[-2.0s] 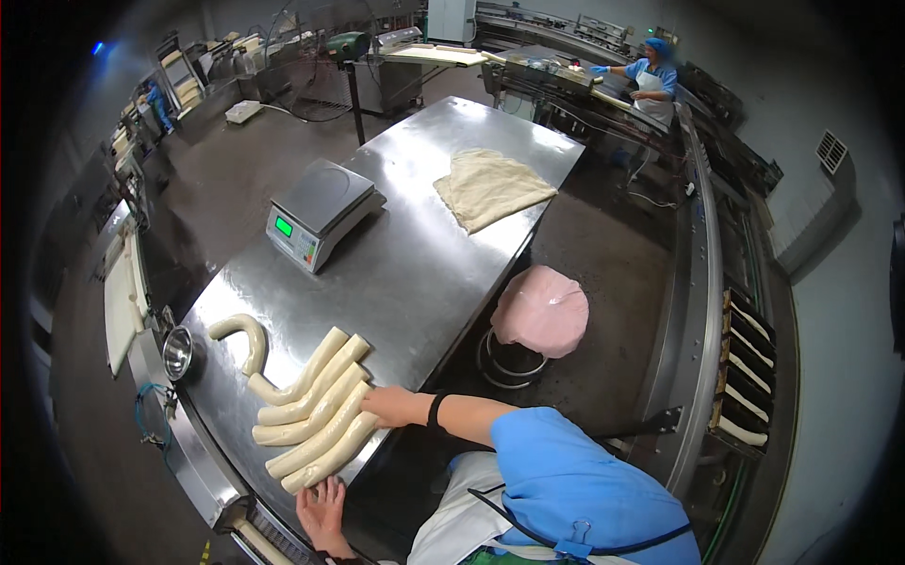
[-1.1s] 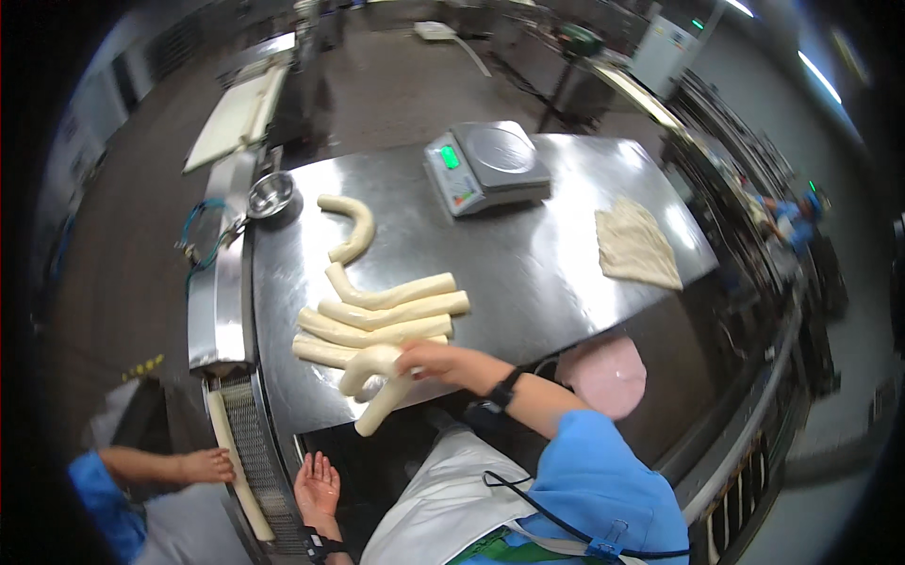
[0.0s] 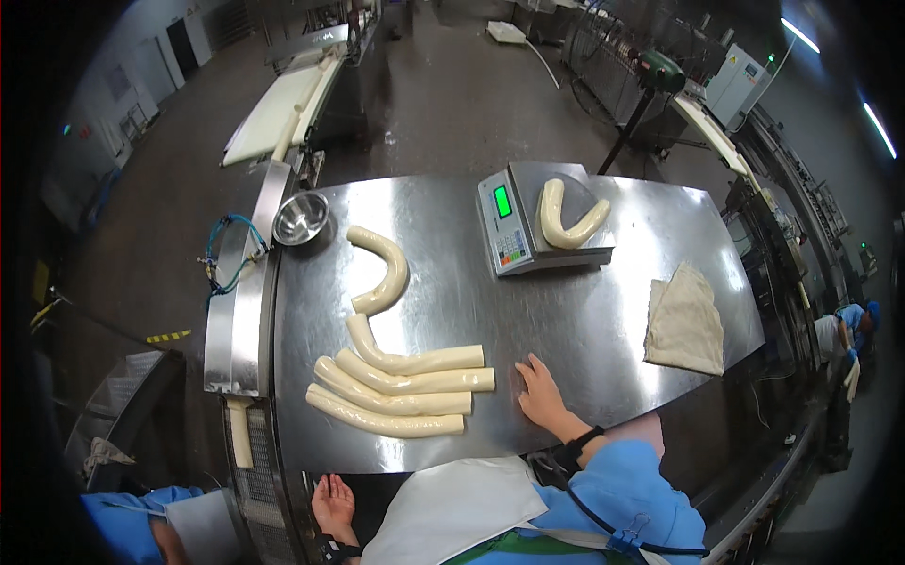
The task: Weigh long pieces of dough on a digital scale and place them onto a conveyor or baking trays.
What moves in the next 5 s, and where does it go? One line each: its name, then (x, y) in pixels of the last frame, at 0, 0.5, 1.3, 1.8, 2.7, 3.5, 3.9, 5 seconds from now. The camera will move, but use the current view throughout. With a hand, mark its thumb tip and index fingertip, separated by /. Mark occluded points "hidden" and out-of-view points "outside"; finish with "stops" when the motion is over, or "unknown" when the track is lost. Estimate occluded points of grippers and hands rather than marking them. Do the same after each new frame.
long dough piece: (566, 237) (560, 236) (408, 346) (408, 346) (418, 344) (364, 336) (390, 332) (390, 332)
long curved dough piece: (396, 266) (396, 266) (396, 266) (374, 220) (408, 253) stops
long dough piece: (407, 384) (407, 384) (407, 384) (407, 384) (407, 384) (385, 379) (394, 374) (377, 376)
long dough piece: (402, 364) (402, 364) (402, 364) (402, 364) (402, 364) (361, 349) (381, 349) (381, 349)
left hand: (321, 482)/(324, 477) (322, 501)/(323, 497) (339, 531)/(339, 525) (364, 547)/(363, 544) (354, 536)/(354, 531) (361, 549)/(360, 544) (365, 555)/(365, 550) (384, 434)/(393, 427)
right hand: (529, 389)/(523, 361) (562, 259)/(571, 226) (417, 306)/(398, 291) (369, 220)/(378, 220) (471, 348)/(463, 324) (389, 379)/(367, 361) (399, 361)/(382, 355) (444, 413)/(471, 375)

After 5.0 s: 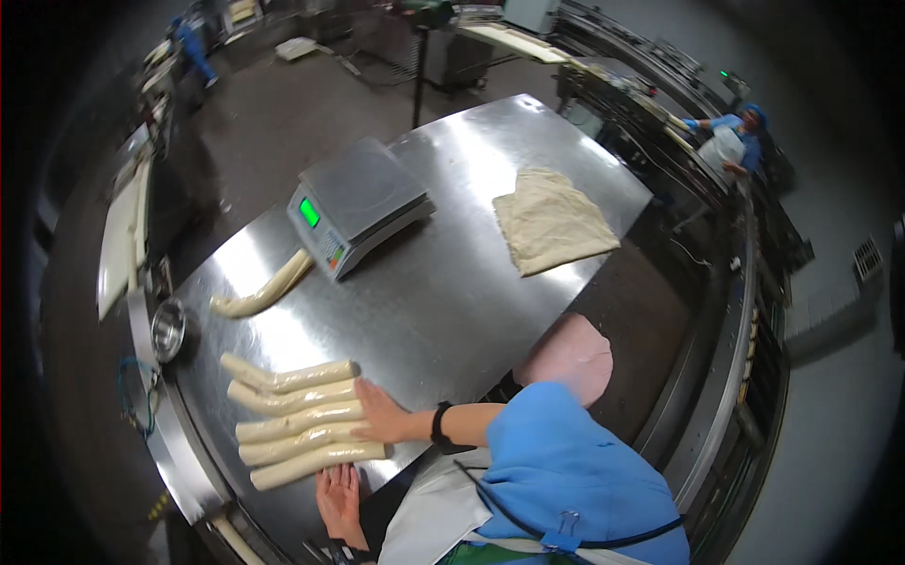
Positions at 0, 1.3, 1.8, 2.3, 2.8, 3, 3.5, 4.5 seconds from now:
long dough piece: (315, 460) (307, 468) (351, 562) hidden outside outside hidden (811, 539)
long dough piece: (303, 442) (303, 442) (303, 442) hidden hidden hidden hidden outside
left hand: (322, 472)/(327, 462) outside outside outside outside outside outside (559, 408)/(554, 409)
right hand: (357, 427)/(359, 381) (363, 433)/(329, 421) (343, 540)/(327, 535) outside outside outside unknown

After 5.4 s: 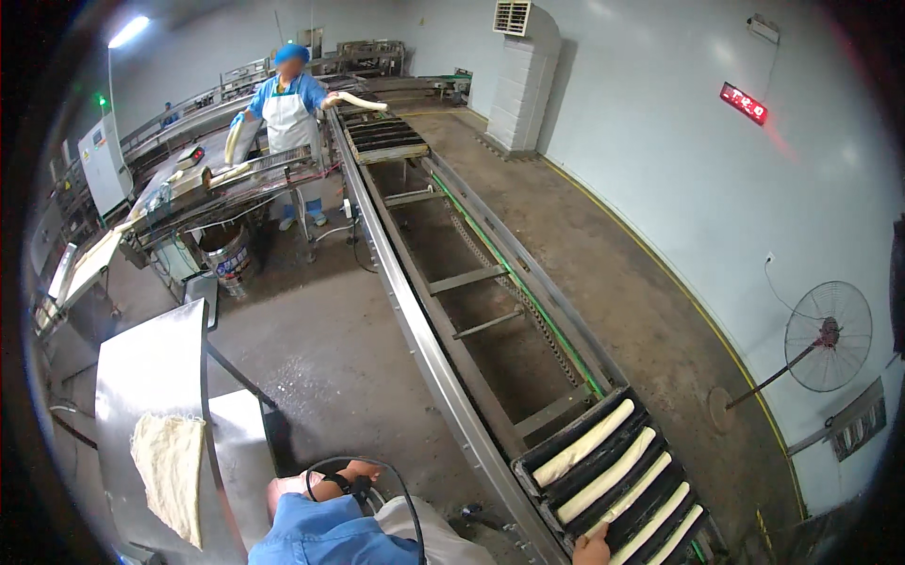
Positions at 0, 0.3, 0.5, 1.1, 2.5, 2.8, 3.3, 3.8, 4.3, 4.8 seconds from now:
long dough piece: (631, 494) (598, 466) (598, 466) (598, 466) (598, 466) (598, 466) hidden hidden hidden hidden
left hand: (333, 495)/(335, 496) (347, 476)/(351, 478) (372, 456)/(371, 458) (387, 444)/(398, 453) outside outside unknown
right hand: (581, 538)/(597, 525) (573, 537)/(585, 518) (606, 549)/(619, 535) outside unknown

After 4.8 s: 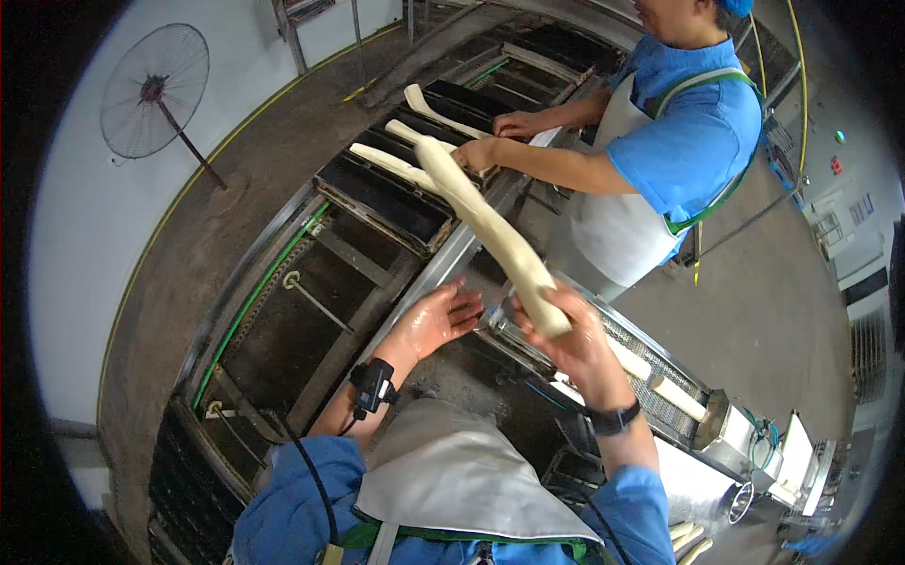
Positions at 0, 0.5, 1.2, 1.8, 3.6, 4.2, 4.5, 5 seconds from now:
long dough piece: (689, 537) (689, 537) (689, 537) (689, 537) (689, 537) (689, 537) (689, 537) (736, 407)
long dough piece: (492, 233) (367, 227) (377, 230) (354, 227) (303, 271) hidden hidden hidden
long dough piece: (626, 359) (565, 314) (568, 168) (471, 104) (471, 104) hidden hidden hidden
long dough piece: hidden hidden hidden hidden (688, 247) (719, 392) (725, 382) (724, 363)
left hand: (453, 288)/(467, 281) (379, 289)/(388, 276) (375, 217)/(349, 220) (365, 229)/(340, 226) (503, 287)/(500, 278) (562, 223)/(558, 224) (564, 232)/(561, 233) (554, 238)/(550, 235)
right hand: (550, 284)/(522, 276) (576, 326)/(582, 315) (584, 182)/(565, 180) (567, 197)/(560, 190) (668, 229)/(670, 213) (690, 424)/(689, 435) (688, 407)/(704, 421) (734, 374)/(745, 404)

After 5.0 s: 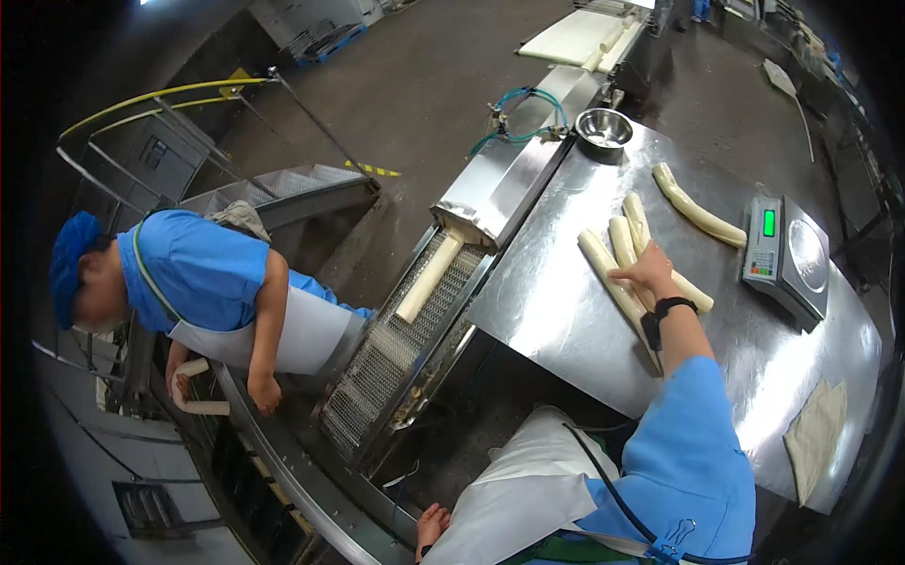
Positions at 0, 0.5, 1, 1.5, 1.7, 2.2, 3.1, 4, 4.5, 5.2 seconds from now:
long dough piece: (652, 254) (594, 274) (593, 269) (605, 282) stops
long dough piece: hidden hidden hidden hidden hidden hidden hidden (419, 288) (419, 288) (370, 407)
left hand: (442, 509)/(437, 503) (441, 501)/(438, 495) (410, 505)/(408, 500) (338, 507)/(325, 491) (329, 498)/(316, 480) (327, 503)/(312, 487) (334, 417)/(312, 400) (361, 390)/(350, 369) (348, 419)/(335, 402) (374, 436)/(362, 428)
right hand: (615, 279)/(654, 245) (630, 351)/(630, 276) (603, 332)/(632, 280) (586, 380)/(576, 338) (573, 371)/(563, 323) (579, 380)/(569, 335) (562, 382)/(554, 341) (562, 380)/(555, 343) (578, 377)/(575, 337) (584, 379)/(576, 336)

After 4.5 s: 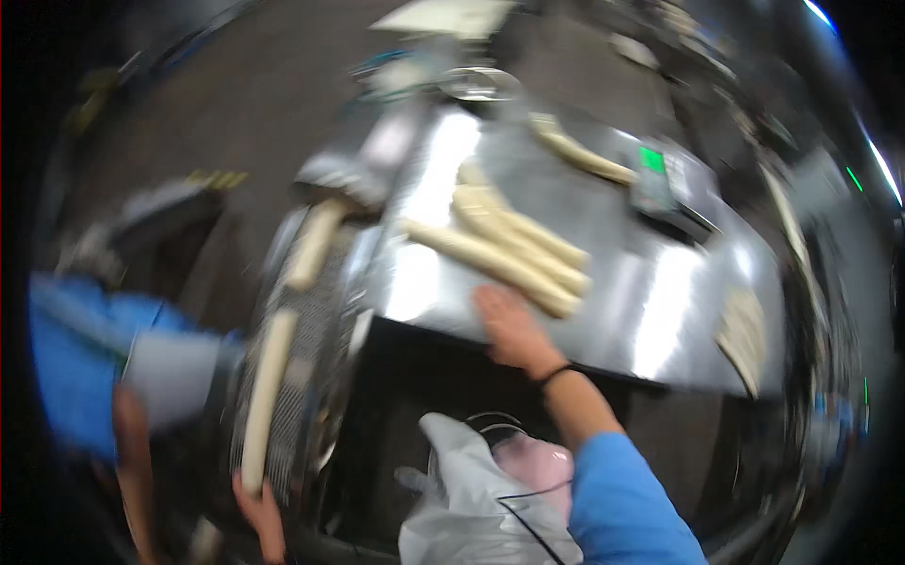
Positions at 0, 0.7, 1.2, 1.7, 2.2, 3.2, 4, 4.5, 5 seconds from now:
long dough piece: (492, 264) (492, 264) (492, 264) (492, 264) (488, 295) (324, 516) outside stops
long dough piece: (266, 400) (285, 455) (294, 476) (310, 471) outside outside stops
left hand: (266, 481)/(242, 467) (304, 492)/(285, 486) (333, 487)/(311, 483) (322, 479)/(312, 459) outside outside/(319, 562) outside/(348, 562) outside/(342, 554) outside
right hand: (501, 339)/(486, 296) (507, 339)/(486, 294) (484, 316)/(460, 280) (507, 268)/(493, 229) (543, 316)/(556, 273) (338, 449)/(331, 440) (395, 282)/(370, 250) (530, 259)/(527, 220) (276, 447)/(247, 449)

